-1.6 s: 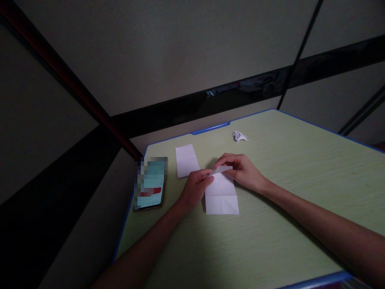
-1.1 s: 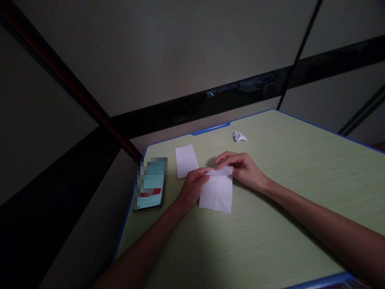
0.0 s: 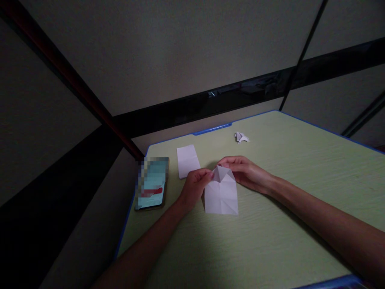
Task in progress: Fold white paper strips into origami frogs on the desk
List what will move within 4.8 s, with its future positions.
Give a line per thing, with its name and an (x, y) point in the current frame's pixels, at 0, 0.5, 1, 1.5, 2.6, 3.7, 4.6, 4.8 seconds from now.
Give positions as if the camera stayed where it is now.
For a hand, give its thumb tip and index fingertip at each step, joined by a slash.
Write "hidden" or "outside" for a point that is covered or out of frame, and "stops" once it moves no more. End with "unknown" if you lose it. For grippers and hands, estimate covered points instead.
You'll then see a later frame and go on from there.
creased white origami paper: (221, 192) (221, 194) (221, 195) (224, 195) (221, 195) (226, 199) (222, 194) (223, 194)
left hand: (217, 174)/(214, 183) (218, 177)/(216, 183) (216, 180)/(216, 184) (221, 177)/(217, 184) (218, 176)/(214, 183) (221, 181)/(213, 188) (211, 170)/(208, 181) (210, 170)/(206, 183)
right hand: (221, 167)/(219, 169) (220, 172)/(218, 171) (219, 172)/(219, 174) (218, 170)/(218, 175) (219, 178)/(219, 175) (217, 174)/(217, 175) (217, 174)/(224, 180) (216, 176)/(229, 179)

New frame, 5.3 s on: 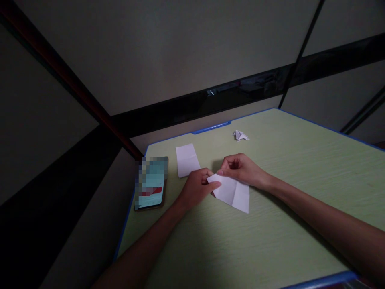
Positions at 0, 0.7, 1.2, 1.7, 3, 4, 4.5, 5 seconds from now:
creased white origami paper: (230, 191) (222, 158) (217, 168) (219, 172) (212, 178) (211, 175) stops
left hand: (223, 184)/(217, 184) (214, 172)/(215, 181) (210, 168)/(207, 179) (210, 170)/(209, 176) (210, 169)/(205, 178) (205, 163)/(207, 177) (207, 166)/(208, 176) (208, 166)/(208, 176)
right hand: (216, 173)/(225, 175) (223, 159)/(227, 144) (219, 169)/(221, 151) (220, 170)/(220, 169) (223, 177)/(210, 176) (222, 174)/(221, 176) (220, 178)/(217, 180) (223, 178)/(217, 181)

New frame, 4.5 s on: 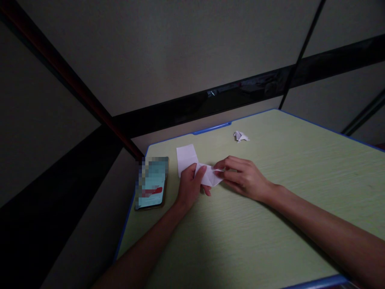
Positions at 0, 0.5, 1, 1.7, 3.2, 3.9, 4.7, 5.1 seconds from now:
left hand: (207, 166)/(208, 176) (208, 167)/(208, 177) (208, 168)/(207, 176) (212, 170)/(211, 177) (210, 168)/(207, 181) (209, 170)/(202, 183) (207, 168)/(205, 181) (208, 169)/(205, 181)
right hand: (220, 178)/(217, 180) (223, 179)/(217, 182) (229, 176)/(215, 165) (217, 171)/(220, 177) (217, 174)/(219, 178) (218, 173)/(215, 177) (222, 169)/(215, 171) (220, 170)/(214, 172)

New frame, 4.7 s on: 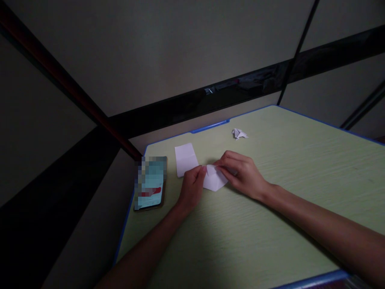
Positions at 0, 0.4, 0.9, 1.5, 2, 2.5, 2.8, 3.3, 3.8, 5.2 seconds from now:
creased white origami paper: (214, 177) (214, 178) (215, 179) (212, 179) (211, 177) (211, 173) (213, 174) (210, 171) (208, 167) (208, 171)
left hand: (206, 167)/(203, 180) (206, 167)/(204, 180) (215, 171)/(214, 179) (208, 169)/(212, 174) (204, 165)/(204, 175) (204, 166)/(205, 177) (209, 168)/(209, 177) (207, 166)/(204, 177) (204, 165)/(204, 174) (206, 166)/(208, 177)
right hand: (220, 168)/(213, 169) (218, 168)/(213, 171) (218, 168)/(215, 171) (215, 177)/(209, 177) (216, 176)/(207, 172) (212, 172)/(215, 173) (216, 165)/(218, 170) (213, 176)/(213, 161) (216, 168)/(213, 157) (222, 171)/(212, 169)

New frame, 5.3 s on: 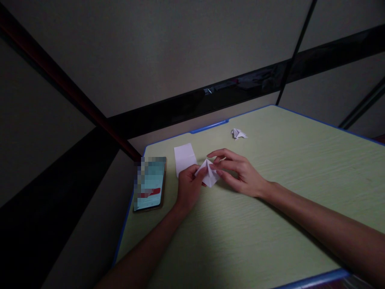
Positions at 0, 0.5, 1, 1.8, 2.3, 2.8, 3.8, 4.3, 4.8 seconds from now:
creased white origami paper: (208, 173) (210, 175) (208, 172) (211, 183) (208, 175) (206, 169) (206, 169) (207, 170) (209, 173)
left hand: (207, 167)/(208, 177) (210, 170)/(209, 179) (209, 168)/(209, 176) (207, 168)/(202, 182) (211, 168)/(208, 178) (205, 165)/(208, 171) (205, 166)/(207, 173) (207, 166)/(206, 174) (211, 168)/(209, 178)
right hand: (220, 173)/(210, 173) (213, 171)/(216, 174) (214, 165)/(214, 171) (210, 175)/(216, 181) (210, 171)/(218, 177) (213, 174)/(216, 175) (215, 170)/(213, 175) (216, 168)/(209, 161) (217, 173)/(211, 176)

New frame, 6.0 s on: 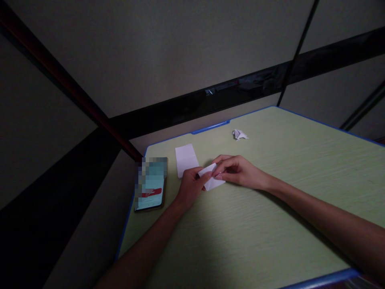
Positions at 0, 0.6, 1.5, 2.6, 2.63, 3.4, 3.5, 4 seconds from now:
creased white origami paper: (211, 177) (212, 176) (214, 179) (212, 178) (213, 178) (209, 172) (209, 174) (219, 169)
left hand: (214, 173)/(212, 180) (214, 172)/(211, 180) (218, 176)/(216, 183) (217, 174)/(214, 182) (217, 174)/(214, 182) (211, 169)/(209, 172) (210, 169)/(209, 172) (217, 176)/(214, 184)
right hand: (216, 178)/(213, 179) (215, 171)/(218, 173) (216, 170)/(218, 173) (215, 169)/(218, 177) (215, 169)/(218, 177) (213, 180)/(218, 175) (215, 177)/(219, 171) (219, 163)/(224, 153)

